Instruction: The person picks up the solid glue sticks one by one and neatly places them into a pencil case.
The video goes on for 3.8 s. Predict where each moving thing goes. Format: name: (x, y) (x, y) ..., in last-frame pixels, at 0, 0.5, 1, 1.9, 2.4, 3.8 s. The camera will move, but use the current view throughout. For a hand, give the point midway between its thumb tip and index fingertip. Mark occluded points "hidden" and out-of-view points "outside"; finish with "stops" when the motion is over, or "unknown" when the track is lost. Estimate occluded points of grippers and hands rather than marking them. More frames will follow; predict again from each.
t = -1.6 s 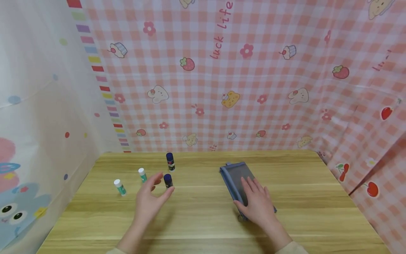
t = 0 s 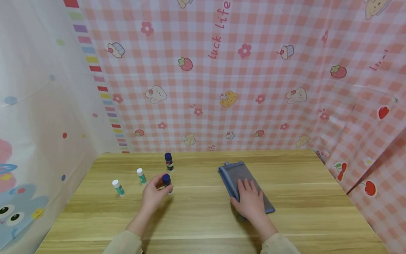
dark blue glue stick: (167, 183) (168, 183) (169, 183) (180, 185) (190, 185) (217, 186)
left hand: (170, 178) (169, 178) (171, 178) (180, 178) (189, 178) (215, 177)

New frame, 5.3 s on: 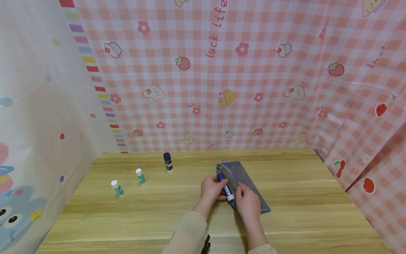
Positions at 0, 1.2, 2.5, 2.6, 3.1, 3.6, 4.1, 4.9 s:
dark blue glue stick: (226, 187) (240, 175) stops
left hand: (223, 178) (215, 175) (192, 169) (190, 168) (180, 167) (171, 164) (166, 162) (168, 156)

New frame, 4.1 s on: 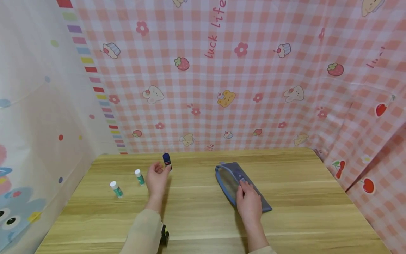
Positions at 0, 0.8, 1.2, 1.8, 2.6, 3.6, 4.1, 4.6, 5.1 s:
dark blue glue stick: (167, 162) (167, 161) (167, 162) (167, 162) (171, 164) (185, 168) (197, 172) (209, 177) (217, 182)
left hand: (166, 163) (167, 157) (168, 156) (168, 156) (171, 159) (185, 160) (195, 163) (207, 169) (215, 172)

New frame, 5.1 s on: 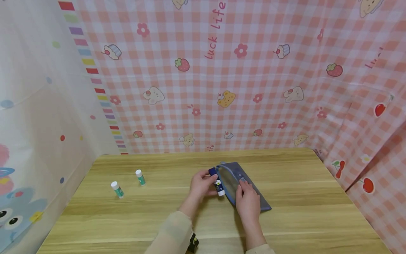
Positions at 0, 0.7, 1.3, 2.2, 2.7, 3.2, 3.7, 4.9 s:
dark blue glue stick: (217, 182) (223, 185) (227, 186) (235, 178) stops
left hand: (215, 172) (220, 176) (221, 177) (216, 175) (209, 174) (190, 170) (173, 169) (141, 174)

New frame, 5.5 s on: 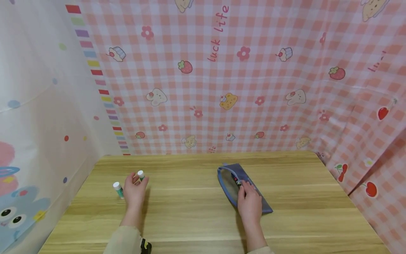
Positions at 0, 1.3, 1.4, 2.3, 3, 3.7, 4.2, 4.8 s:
green glue stick with white cap: (141, 177) (145, 179) (145, 179) (157, 180) (170, 179) (183, 179) (193, 180) (205, 182)
left hand: (142, 173) (145, 173) (146, 173) (158, 172) (170, 171) (182, 171) (192, 172) (202, 173)

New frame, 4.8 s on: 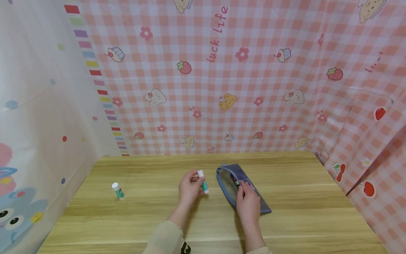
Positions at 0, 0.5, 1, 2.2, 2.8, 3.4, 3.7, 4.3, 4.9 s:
green glue stick with white cap: (204, 182) (213, 185) (220, 188) (229, 187) (233, 184) stops
left hand: (201, 173) (210, 175) (217, 177) (221, 179) (217, 179) (212, 178) (208, 178) (195, 179) (177, 179)

